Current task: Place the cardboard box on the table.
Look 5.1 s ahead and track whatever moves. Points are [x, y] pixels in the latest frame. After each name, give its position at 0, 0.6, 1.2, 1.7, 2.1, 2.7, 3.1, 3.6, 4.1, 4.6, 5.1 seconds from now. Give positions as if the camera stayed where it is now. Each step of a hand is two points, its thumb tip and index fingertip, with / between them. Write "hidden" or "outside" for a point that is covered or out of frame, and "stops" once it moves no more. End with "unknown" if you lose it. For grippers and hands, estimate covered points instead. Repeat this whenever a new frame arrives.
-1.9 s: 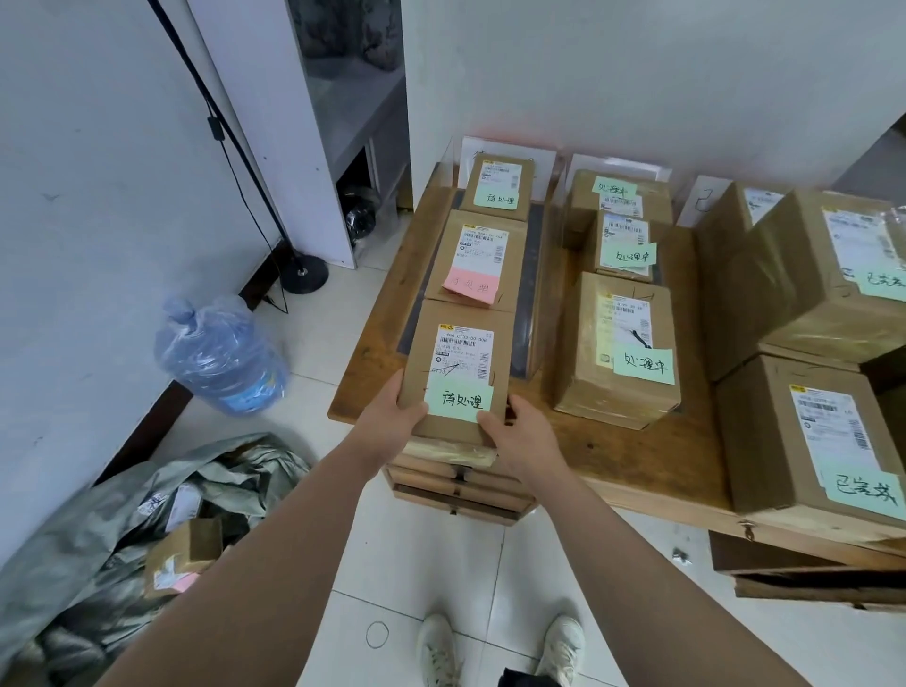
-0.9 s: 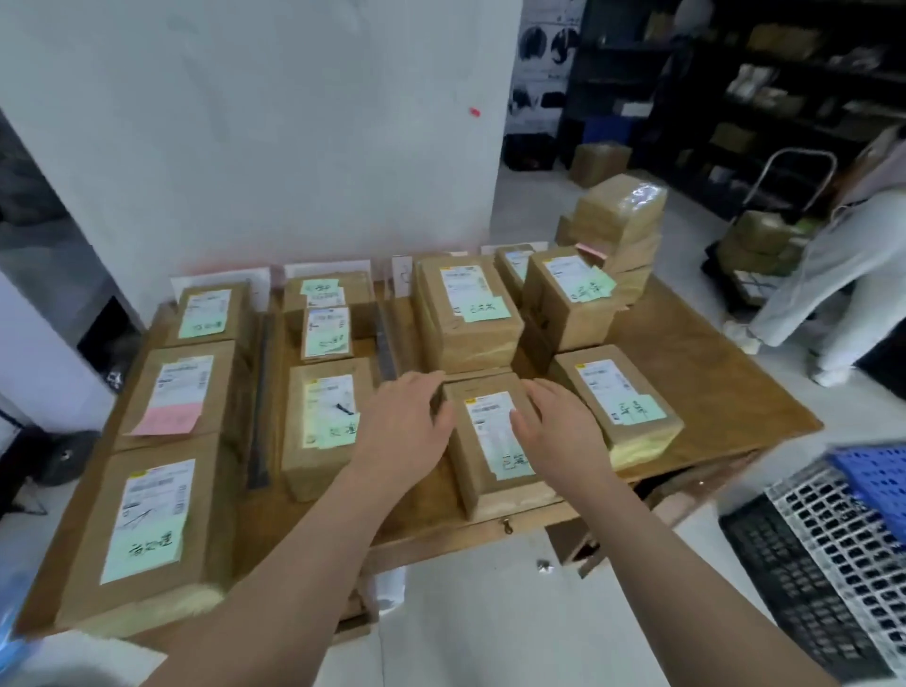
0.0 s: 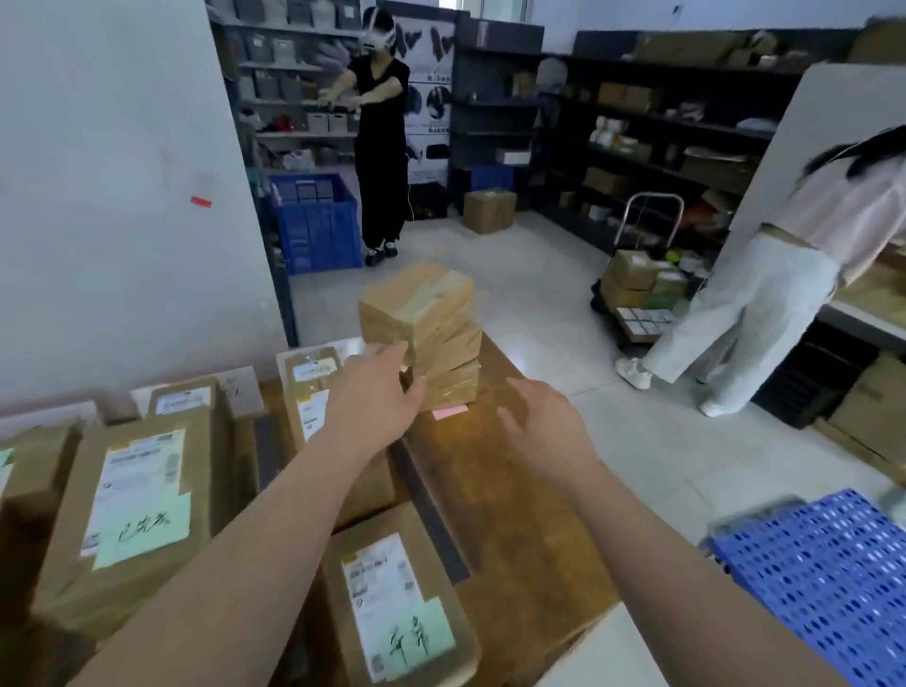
cardboard box with pink note: [415, 305] [424, 301] [474, 322] [529, 389] [528, 385] [420, 366] [147, 542] outside outside outside outside
left hand: [423, 373]/[408, 348] [435, 324]/[388, 280] [467, 338]/[477, 344] [519, 394]/[498, 384] [562, 381]/[485, 392] [425, 385]/[371, 385] [83, 629]/[60, 609] outside outside outside outside
right hand: [500, 403]/[507, 378] [484, 334]/[480, 322] [526, 329]/[512, 334] [566, 392]/[559, 369] [560, 387]/[554, 364] [464, 363]/[466, 324] [205, 528]/[205, 462] outside outside outside outside

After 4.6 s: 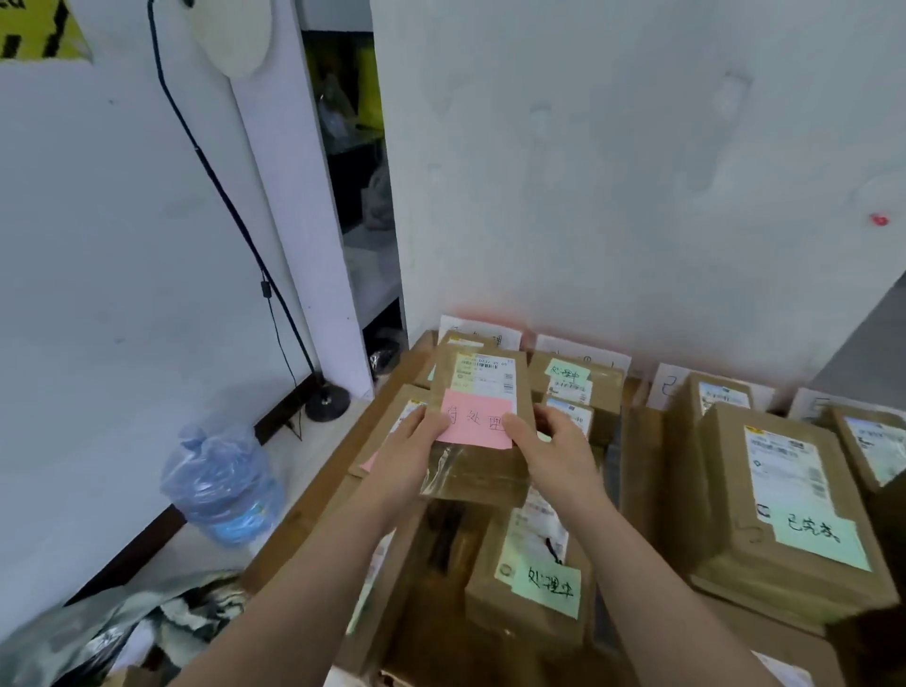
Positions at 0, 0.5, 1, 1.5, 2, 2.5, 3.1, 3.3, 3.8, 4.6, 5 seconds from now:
cardboard box with pink note: [478, 421] [457, 354] [458, 336] [457, 342] stops
left hand: [449, 409]/[452, 420] [428, 332]/[428, 342] [427, 330]/[435, 333] [426, 337]/[432, 336] [452, 337]/[460, 322] [696, 512]/[705, 468] outside outside outside outside outside
right hand: [505, 412]/[523, 399] [468, 343]/[483, 332] [459, 338]/[474, 322] [457, 348]/[473, 337] [497, 358]/[516, 339] [774, 588]/[797, 555] outside outside outside outside outside

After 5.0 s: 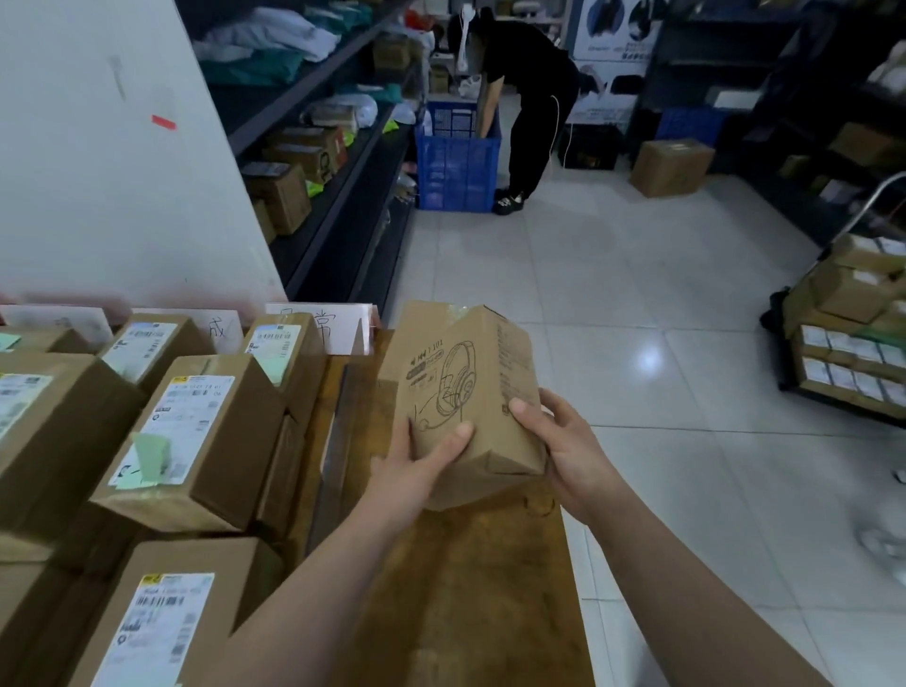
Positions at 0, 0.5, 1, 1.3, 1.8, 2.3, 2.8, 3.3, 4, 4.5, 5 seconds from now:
headphone-print box with yellow note: [464, 404] [483, 509] [468, 529] [472, 493] [361, 411] [23, 502] outside outside outside outside outside
left hand: [472, 422]/[413, 400] [447, 508]/[468, 508] [460, 553]/[405, 506] [455, 536]/[401, 483] [291, 509]/[232, 457] outside outside outside outside outside [225, 583]/[241, 506]
right hand: [508, 403]/[513, 389] [513, 523]/[502, 490] [491, 584]/[518, 530] [511, 538]/[536, 483] [381, 474]/[430, 388] outside outside outside outside outside/[0, 651] [355, 632]/[405, 558]

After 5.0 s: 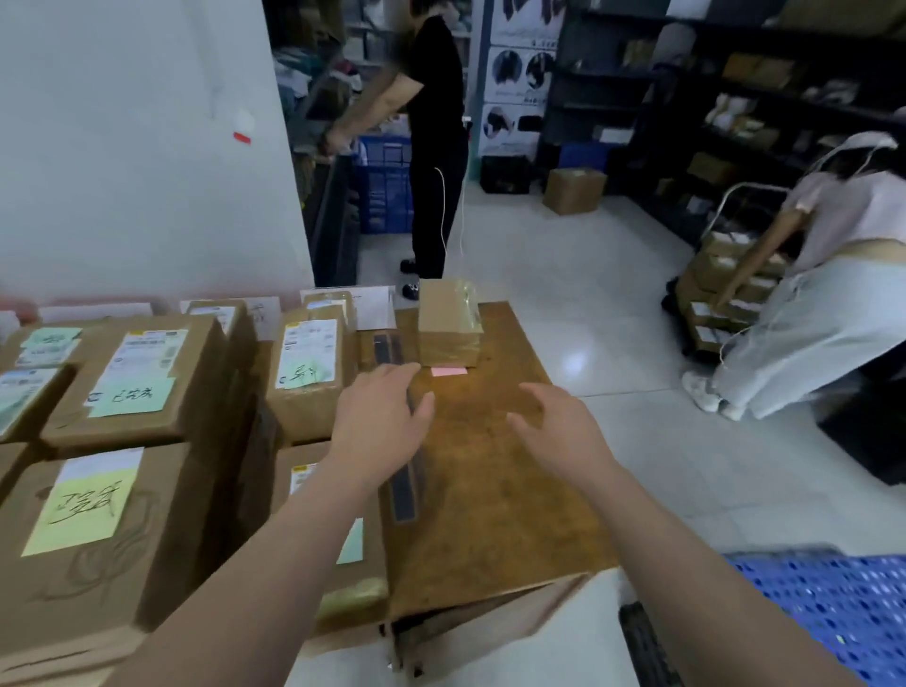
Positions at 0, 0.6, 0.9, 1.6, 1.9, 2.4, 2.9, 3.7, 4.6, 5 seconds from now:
taped box with pink note and scribbled label: [449, 322] [449, 322] [449, 314] [464, 330] [482, 362] [469, 368] [495, 390] [436, 297] outside outside
left hand: [432, 387]/[418, 358] [472, 332]/[461, 323] [480, 331]/[453, 313] [489, 309]/[454, 314] [482, 348]/[492, 356] [475, 360]/[454, 360] [506, 381]/[491, 385] [463, 312]/[439, 300] outside outside
right hand: [508, 409]/[520, 378] [524, 353]/[532, 336] [518, 344]/[525, 330] [542, 334]/[544, 324] [540, 352]/[532, 347] [521, 374]/[519, 365] [538, 386]/[539, 377] [503, 303]/[504, 279] outside outside

